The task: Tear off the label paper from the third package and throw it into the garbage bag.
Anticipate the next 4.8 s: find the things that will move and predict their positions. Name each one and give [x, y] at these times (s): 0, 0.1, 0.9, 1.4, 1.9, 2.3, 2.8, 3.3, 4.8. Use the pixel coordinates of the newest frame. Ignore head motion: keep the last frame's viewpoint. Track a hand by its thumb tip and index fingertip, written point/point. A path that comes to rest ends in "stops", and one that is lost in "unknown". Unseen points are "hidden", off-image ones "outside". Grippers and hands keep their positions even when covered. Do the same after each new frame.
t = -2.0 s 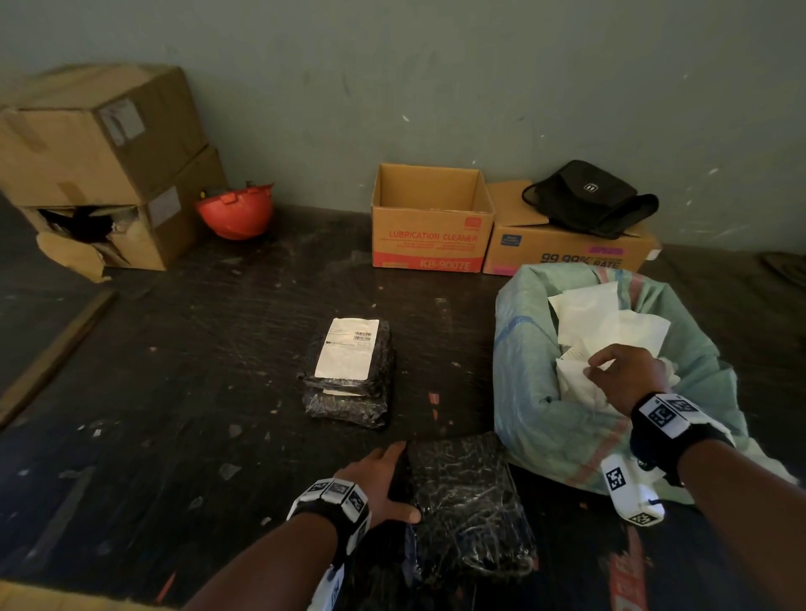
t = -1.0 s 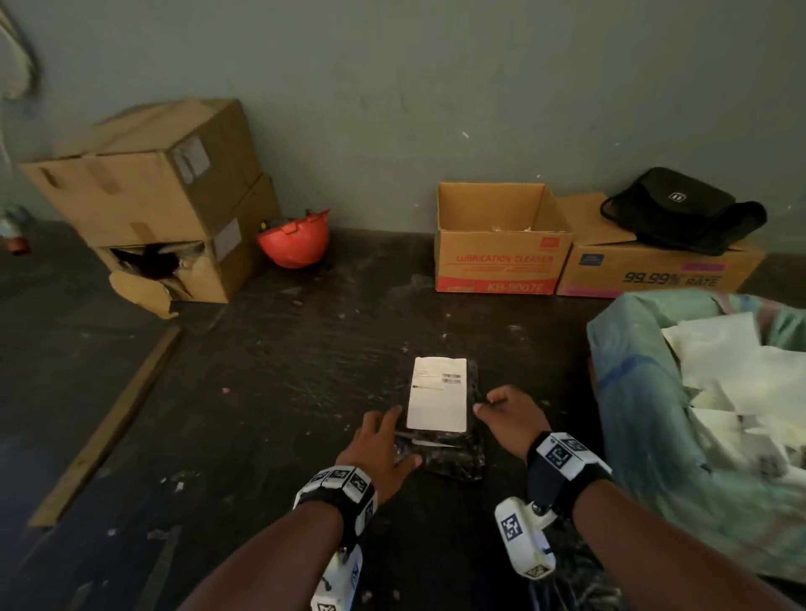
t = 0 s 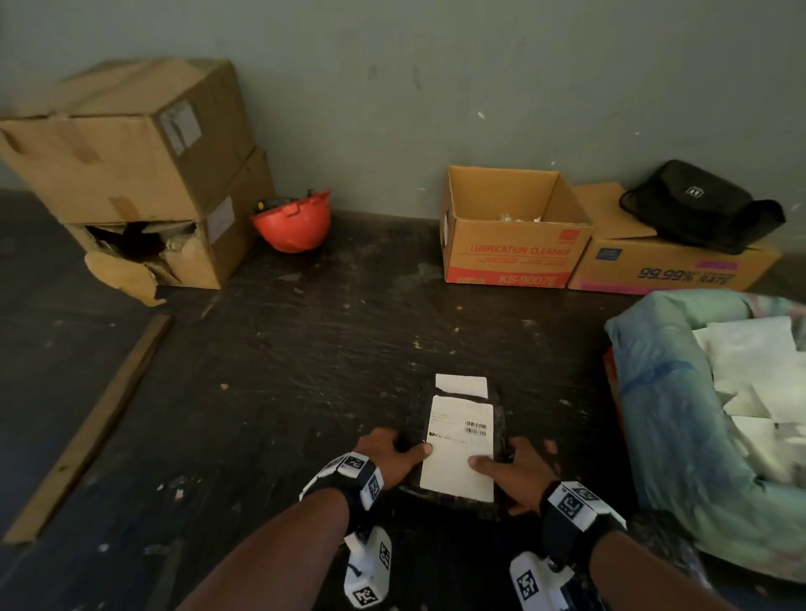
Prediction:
black plastic-wrapped package: [457, 454] [455, 470] outside outside outside stops
white shipping label: [458, 448] [457, 466] outside outside outside outside outside outside outside
left hand: [428, 444]/[406, 446] [428, 460]/[400, 454] outside outside/[443, 561] outside/[442, 550] outside/[442, 546] outside/[439, 548] stops
right hand: [472, 459]/[507, 443] [467, 478]/[502, 461] outside [510, 610]/[516, 548] [507, 568]/[503, 564] [507, 574]/[504, 585] outside outside [500, 610]/outside

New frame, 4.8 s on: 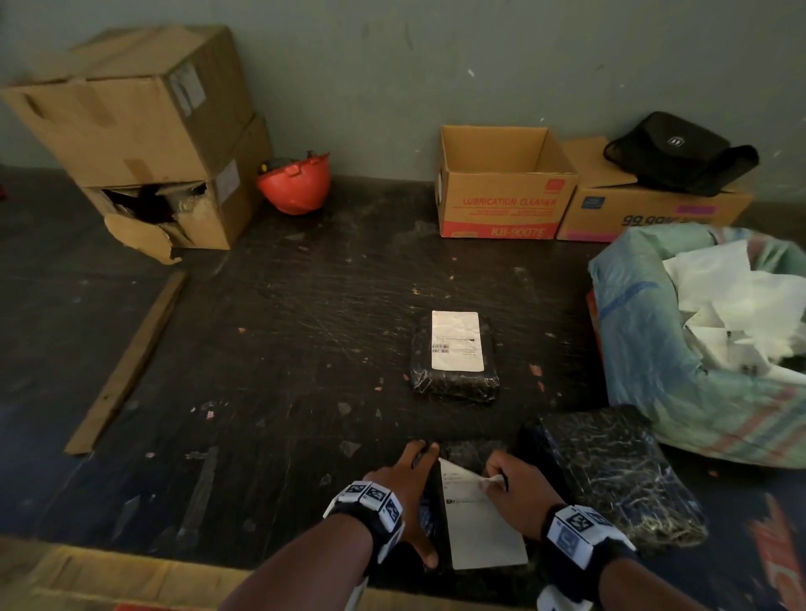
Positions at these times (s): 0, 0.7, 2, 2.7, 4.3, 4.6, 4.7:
black plastic-wrapped package: [480, 511] [482, 511] [480, 513] [481, 512] [484, 494] stops
white shipping label: [479, 518] [482, 521] [483, 527] [488, 543] hidden hidden hidden
right hand: [487, 480]/[498, 485] [489, 478]/[498, 481] [495, 495]/[503, 491] [511, 521]/[519, 518] unknown

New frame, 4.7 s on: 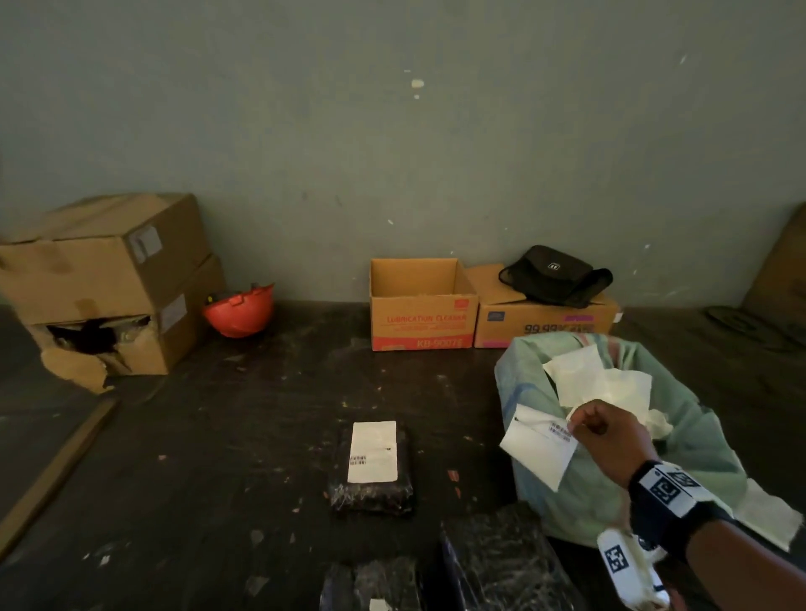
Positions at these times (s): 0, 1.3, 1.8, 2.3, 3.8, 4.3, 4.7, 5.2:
black plastic-wrapped package: [370, 587] [370, 587] [370, 587] outside [371, 586] stops

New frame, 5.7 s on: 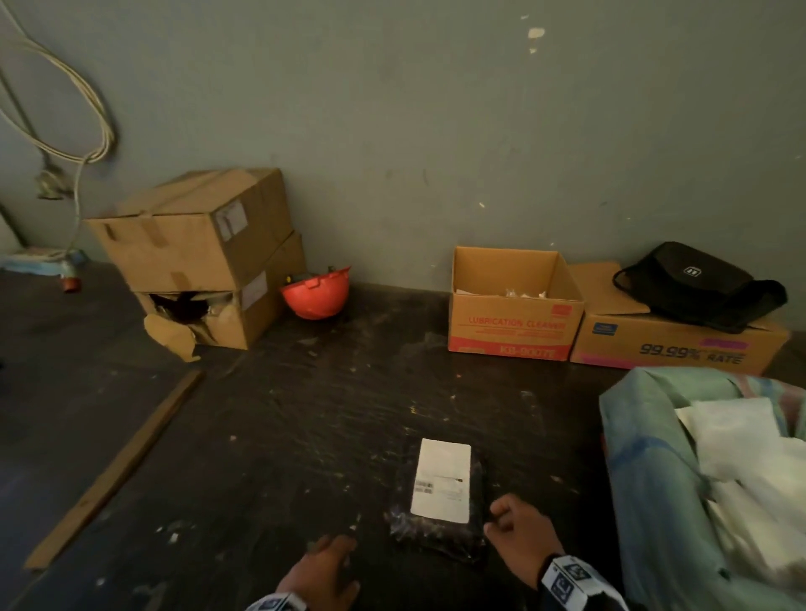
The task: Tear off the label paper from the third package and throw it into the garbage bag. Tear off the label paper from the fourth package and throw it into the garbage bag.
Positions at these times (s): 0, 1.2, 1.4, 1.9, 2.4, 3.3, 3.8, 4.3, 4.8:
black plastic-wrapped package: [440, 496] [434, 502] [432, 526] outside outside stops
white shipping label: [442, 480] [437, 485] [435, 509] outside outside outside outside outside outside

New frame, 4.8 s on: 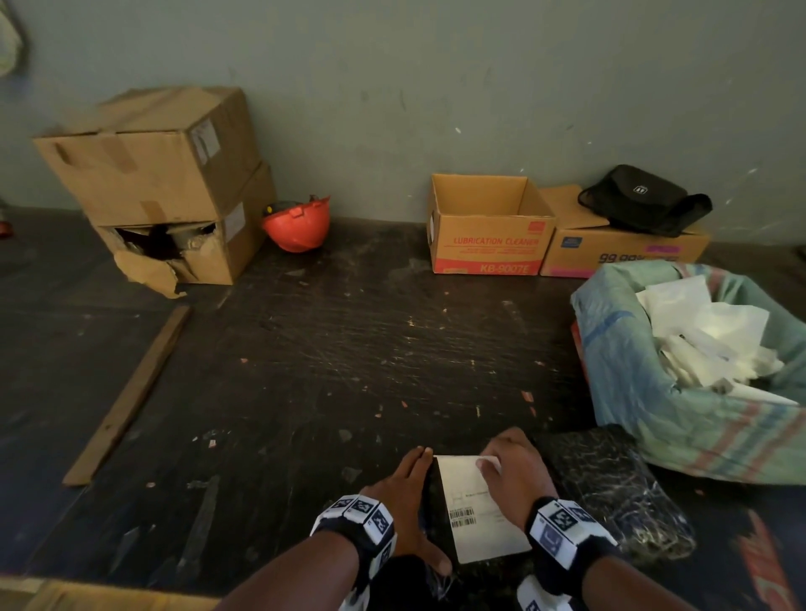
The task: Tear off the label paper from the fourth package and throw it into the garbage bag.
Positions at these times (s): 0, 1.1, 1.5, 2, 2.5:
white shipping label: [481, 509] [493, 535] [495, 535] [499, 537] [510, 553]
left hand: [446, 564]/[431, 443] [445, 568]/[432, 443] [442, 566]/[477, 471] stops
right hand: [480, 457]/[478, 457] [524, 544]/[523, 538] [522, 540]/[523, 537] [529, 543]/[534, 543] [547, 562]/[551, 561]

